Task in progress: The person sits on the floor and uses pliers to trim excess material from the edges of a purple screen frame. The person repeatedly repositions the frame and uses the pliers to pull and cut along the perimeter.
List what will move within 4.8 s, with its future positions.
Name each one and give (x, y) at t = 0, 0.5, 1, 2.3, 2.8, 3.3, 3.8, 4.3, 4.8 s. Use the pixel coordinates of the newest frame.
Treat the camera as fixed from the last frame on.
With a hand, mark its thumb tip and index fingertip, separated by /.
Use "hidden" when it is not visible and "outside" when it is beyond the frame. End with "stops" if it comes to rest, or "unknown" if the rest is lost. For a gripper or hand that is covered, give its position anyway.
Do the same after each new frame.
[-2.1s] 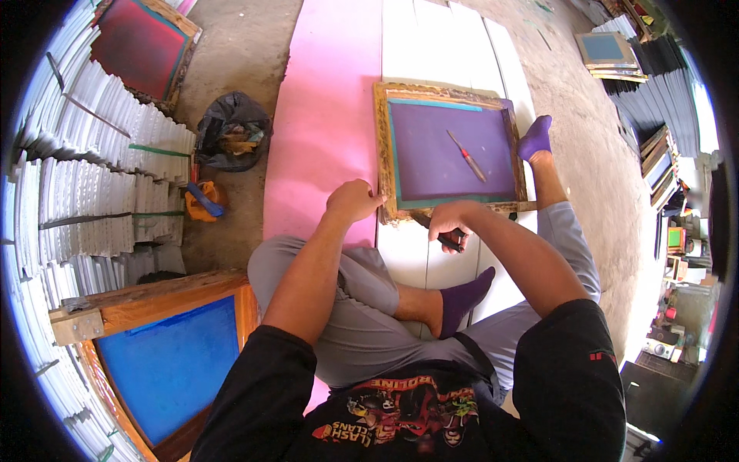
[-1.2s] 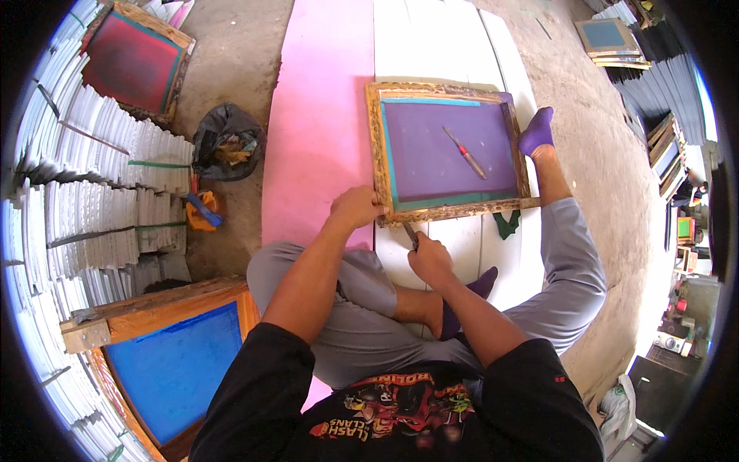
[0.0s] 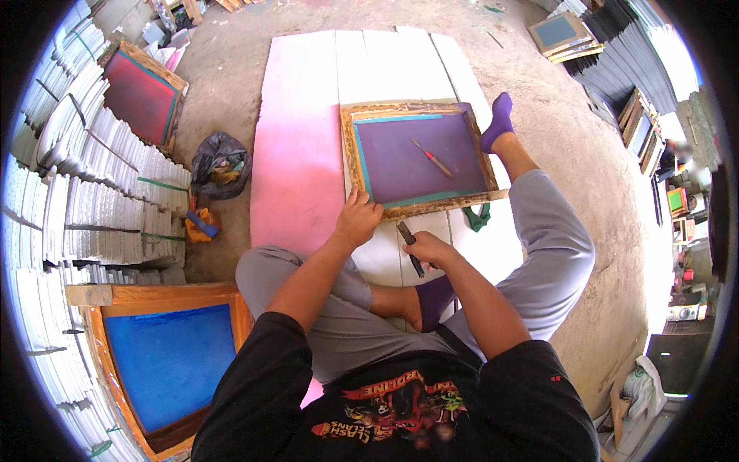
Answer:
black-handled pliers: (411, 244) (408, 246) (416, 244) (398, 234) (399, 238) (395, 244) (335, 243) (352, 242) (410, 237)
left hand: (372, 224)/(371, 212) (371, 218)/(369, 211) (375, 222)/(371, 213) (372, 225)/(376, 217) (373, 228)/(375, 216) (373, 227)/(372, 216) (322, 217)/(324, 224) (313, 208)/(306, 219) (372, 228)/(369, 214)
right hand: (403, 248)/(411, 253) (400, 250)/(408, 256) (407, 246)/(415, 253) (403, 248)/(405, 241) (406, 248)/(404, 242) (396, 258)/(395, 254) (327, 248)/(332, 254) (344, 245)/(350, 253) (409, 247)/(416, 247)

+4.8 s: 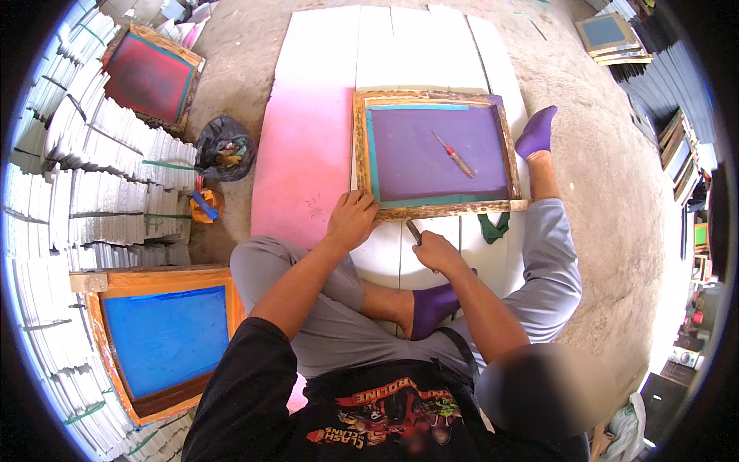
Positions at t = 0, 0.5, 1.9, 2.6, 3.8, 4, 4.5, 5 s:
black-handled pliers: (418, 237) (418, 230) (421, 233) (422, 228) (423, 237) (395, 244) (331, 231) (356, 233)
left hand: (377, 223)/(376, 209) (379, 224)/(376, 213) (379, 224)/(377, 213) (382, 224)/(379, 214) (379, 225)/(376, 215) (372, 213)/(369, 207) (322, 200)/(321, 208) (324, 199)/(315, 204)
right hand: (416, 248)/(423, 248) (424, 242)/(426, 241) (428, 244)/(429, 239) (434, 239)/(437, 236) (428, 248)/(426, 241) (396, 258)/(399, 252) (319, 231)/(330, 243) (348, 237)/(354, 245)

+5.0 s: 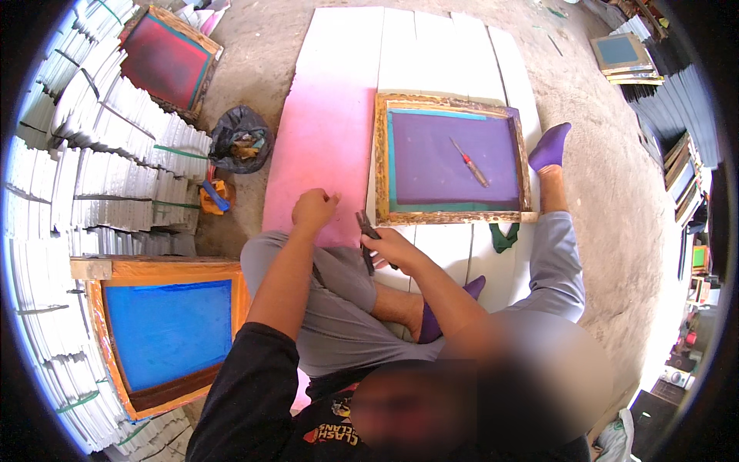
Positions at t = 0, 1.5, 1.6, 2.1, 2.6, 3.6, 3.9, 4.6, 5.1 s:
black-handled pliers: (368, 234) (422, 241) (421, 240) (413, 240) (410, 239) (411, 245) (409, 245) (407, 239) (403, 249)
left hand: (337, 198)/(328, 202) (394, 232)/(398, 221) (394, 231)/(396, 221) (391, 229)/(396, 221) (387, 229)/(394, 219) (389, 227)/(390, 225) (387, 228)/(399, 221) (390, 227)/(395, 223) (389, 220)/(396, 218)
right hand: (361, 238)/(365, 246) (413, 244)/(417, 248) (413, 245)/(418, 249) (413, 250)/(416, 247) (408, 248)/(412, 247) (402, 243)/(402, 254) (399, 244)/(399, 252) (399, 248)/(406, 247) (400, 239)/(388, 244)

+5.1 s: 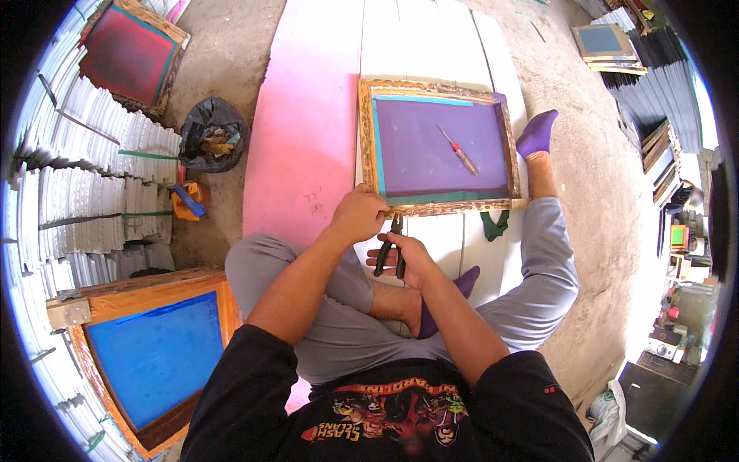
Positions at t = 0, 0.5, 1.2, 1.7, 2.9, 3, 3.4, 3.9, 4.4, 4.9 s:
black-handled pliers: (394, 243) (391, 238) (389, 233) (375, 228) (334, 228) (334, 228) (336, 229) (380, 236) (421, 241) (422, 236)
left hand: (378, 213)/(384, 210) (377, 216)/(385, 212) (377, 212)/(389, 208) (378, 203)/(373, 204) (329, 190)/(329, 202) (328, 189)/(329, 201) (328, 192)/(330, 201) (346, 190)/(339, 191) (390, 226)/(399, 209) (390, 228)/(394, 209)
right hand: (390, 233)/(378, 238) (387, 228)/(381, 235) (377, 231)/(376, 237) (363, 234)/(365, 234) (318, 233)/(329, 242) (318, 233)/(329, 241) (321, 231)/(328, 237) (370, 238)/(374, 249) (414, 245)/(422, 255) (417, 237)/(427, 249)

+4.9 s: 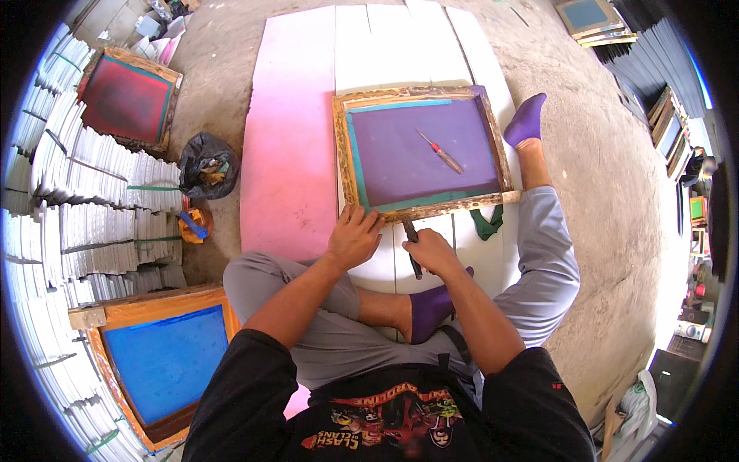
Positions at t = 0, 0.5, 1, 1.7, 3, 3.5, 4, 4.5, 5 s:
black-handled pliers: (412, 241) (404, 244) (413, 236) (414, 228) (409, 237) (331, 246) (322, 241) (384, 237) (420, 239)
left hand: (378, 236)/(381, 217) (378, 236)/(380, 219) (382, 234)/(382, 218) (388, 229)/(383, 219) (382, 228)/(380, 221) (325, 213)/(325, 223) (314, 205)/(313, 216) (335, 206)/(325, 199) (365, 227)/(362, 207)
right hand: (407, 243)/(419, 254) (398, 250)/(409, 256) (417, 242)/(419, 245) (415, 241)/(419, 237) (406, 244)/(407, 246) (318, 243)/(325, 253) (316, 239)/(319, 250) (380, 245)/(383, 248) (418, 248)/(427, 248)

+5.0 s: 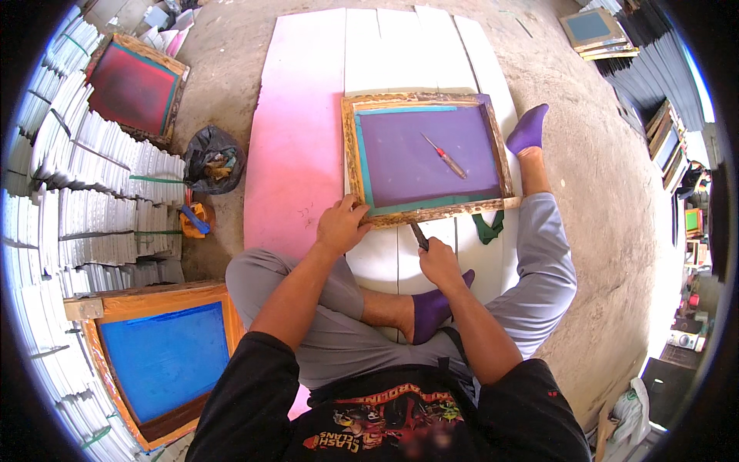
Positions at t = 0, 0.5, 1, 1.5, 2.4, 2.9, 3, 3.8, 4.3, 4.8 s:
black-handled pliers: (423, 241) (427, 236) (426, 232) (425, 235) (317, 234) (396, 236) (415, 234) (421, 231) (430, 233) (423, 232)
left hand: (369, 228)/(366, 208) (369, 228)/(367, 209) (371, 234)/(371, 217) (370, 237)/(368, 220) (300, 204)/(302, 212) (328, 214)/(323, 206) (349, 219)/(347, 206) (378, 227)/(378, 217) stops
right hand: (420, 250)/(429, 250) (435, 245)/(434, 242) (440, 240)/(436, 235) (432, 243)/(430, 236) (307, 235)/(318, 246) (386, 241)/(397, 248) (406, 241)/(417, 246) (419, 245)/(426, 246) (434, 238)/(436, 242) (426, 246)/(430, 243)

